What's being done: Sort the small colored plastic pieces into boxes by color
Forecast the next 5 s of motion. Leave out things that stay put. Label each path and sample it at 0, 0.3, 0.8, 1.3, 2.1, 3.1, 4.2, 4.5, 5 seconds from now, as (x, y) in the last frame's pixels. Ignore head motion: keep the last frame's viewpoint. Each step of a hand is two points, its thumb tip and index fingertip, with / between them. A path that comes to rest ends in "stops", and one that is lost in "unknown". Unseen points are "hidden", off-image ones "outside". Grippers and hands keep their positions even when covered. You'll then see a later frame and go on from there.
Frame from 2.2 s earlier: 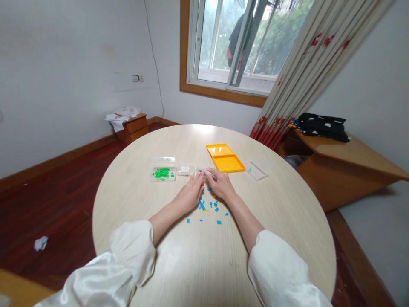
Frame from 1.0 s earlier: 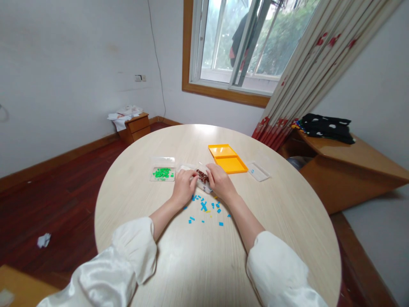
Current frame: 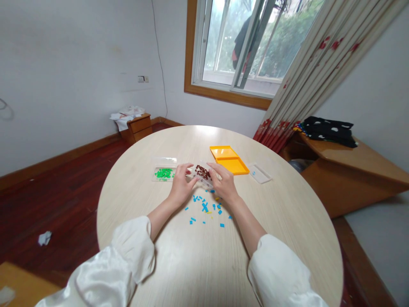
clear box of brown pieces: (203, 175) (201, 173) (205, 171) (209, 173) (208, 174) (204, 174) (199, 179) (195, 180) (202, 177)
clear box of green pieces: (164, 173) (164, 173) (164, 173) (167, 173) (163, 171) (161, 171) (156, 169) (159, 168) (174, 172)
small clear box of white pieces: (188, 170) (188, 170) (188, 170) (188, 170) (188, 170) (188, 170) (193, 173) (193, 174) (201, 172)
left hand: (198, 178)/(195, 166) (198, 173)/(195, 163) (186, 167)/(190, 162) (167, 168)/(168, 157) (163, 175)/(164, 169) (170, 172)/(166, 167) (194, 177)/(195, 164) (162, 169)/(160, 157) (172, 179)/(175, 165)
right hand: (210, 170)/(204, 165) (204, 174)/(199, 166) (206, 176)/(203, 165) (210, 175)/(208, 167) (209, 177)/(207, 168) (207, 180)/(203, 173) (205, 183)/(203, 177) (198, 189)/(196, 168) (204, 182)/(202, 166)

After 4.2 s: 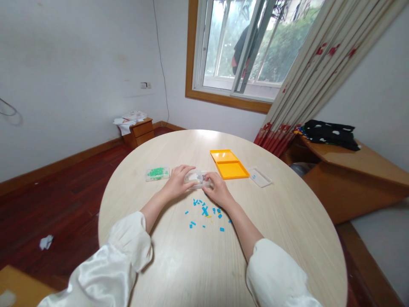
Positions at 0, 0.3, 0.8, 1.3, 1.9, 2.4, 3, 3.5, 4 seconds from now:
clear box of brown pieces: (199, 182) (195, 183) (202, 181) (195, 180) (233, 176) (305, 198) stops
clear box of green pieces: (157, 173) (160, 172) (175, 176) (194, 185) (230, 182) (302, 202) stops
small clear box of white pieces: (194, 177) (193, 177) (201, 176) (195, 175) (233, 170) (308, 192) stops
orange hinged box: (229, 164) (229, 164) (229, 164) (229, 164) (229, 164) (229, 164) (226, 163) (191, 168) (191, 174)
clear box for blue pieces: (259, 177) (259, 177) (259, 177) (259, 177) (259, 177) (259, 177) (260, 176) (238, 177) (222, 184)
left hand: (195, 181)/(195, 168) (163, 173)/(161, 160) (173, 183)/(175, 168) (193, 191)/(190, 161) (190, 180)/(188, 165) (208, 174)/(210, 169) (215, 182)/(219, 176) (181, 185)/(183, 184) (179, 191)/(179, 193)
right hand: (205, 187)/(203, 181) (198, 193)/(196, 172) (204, 186)/(202, 170) (196, 187)/(196, 169) (228, 186)/(235, 165) (295, 199)/(316, 190) (268, 190)/(267, 179) (241, 187)/(238, 184) (229, 192)/(225, 185)

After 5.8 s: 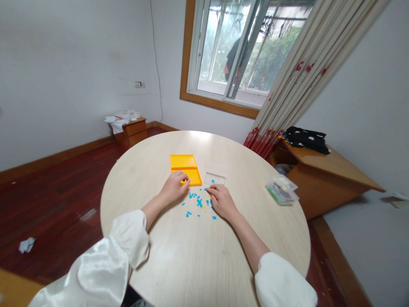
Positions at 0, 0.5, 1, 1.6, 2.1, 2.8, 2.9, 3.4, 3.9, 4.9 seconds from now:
left hand: (188, 181)/(188, 184) (192, 196)/(193, 195) (190, 196)/(193, 197) (193, 196)/(196, 198) (193, 196)/(197, 198) (191, 185)/(193, 189) (191, 185)/(192, 190) (190, 184)/(192, 188) (190, 184)/(192, 188) (191, 196)/(191, 198)
right hand: (213, 194)/(205, 190) (206, 196)/(197, 191) (208, 192)/(200, 190) (204, 190)/(201, 193) (220, 178)/(215, 174) (192, 197)/(188, 193) (192, 196)/(188, 196) (195, 193)/(191, 195) (193, 194)/(191, 199) (201, 192)/(197, 195)

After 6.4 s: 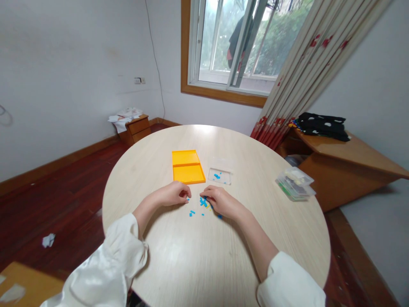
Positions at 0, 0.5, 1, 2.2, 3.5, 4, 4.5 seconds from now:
left hand: (186, 201)/(190, 201) (188, 184)/(190, 187) (191, 186)/(192, 189) (192, 188)/(194, 191) (191, 193)/(193, 196) (191, 184)/(192, 190) (191, 183)/(193, 187)
right hand: (207, 198)/(199, 201) (196, 202)/(192, 198) (200, 195)/(197, 198) (227, 172)/(225, 169) (202, 196)/(197, 197) (193, 196)/(190, 199) (201, 193)/(196, 196)

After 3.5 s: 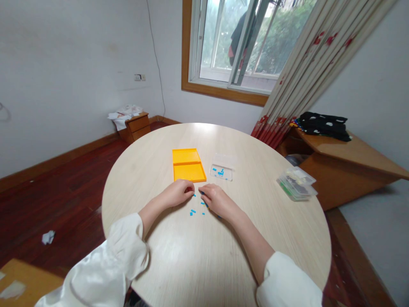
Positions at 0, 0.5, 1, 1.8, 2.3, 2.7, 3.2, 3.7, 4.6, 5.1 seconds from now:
left hand: (191, 192)/(194, 195) (192, 183)/(192, 189) (192, 181)/(194, 186) (203, 202)/(206, 202) (204, 205)/(205, 205) (204, 202)/(205, 205) (200, 187)/(200, 188) (193, 181)/(197, 177) (199, 190)/(201, 190) (206, 206)/(209, 205)
right hand: (203, 195)/(198, 196) (194, 195)/(190, 198) (202, 192)/(197, 195) (227, 174)/(222, 170) (214, 192)/(211, 194) (215, 185)/(212, 187) (213, 182)/(209, 184) (207, 188)/(203, 188) (226, 171)/(223, 172) (224, 175)/(218, 172)

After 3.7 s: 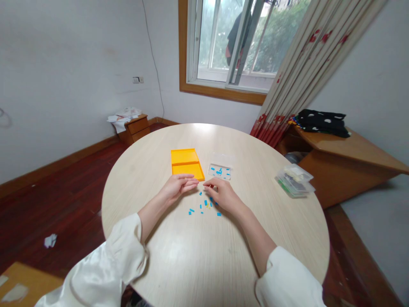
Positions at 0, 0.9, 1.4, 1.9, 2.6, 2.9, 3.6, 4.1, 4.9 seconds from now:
left hand: (191, 181)/(195, 177) (197, 190)/(200, 190) (204, 206)/(208, 204) (204, 190)/(203, 190) (198, 203)/(203, 204) (199, 198)/(202, 199) (208, 208)/(209, 210) (206, 204)/(206, 208) (189, 177)/(192, 179)
right hand: (205, 188)/(201, 187) (223, 171)/(220, 171) (222, 174)/(216, 172) (201, 189)/(198, 188) (214, 182)/(211, 181) (207, 204)/(203, 202) (215, 202)/(207, 202) (212, 198)/(210, 202) (227, 166)/(227, 166)

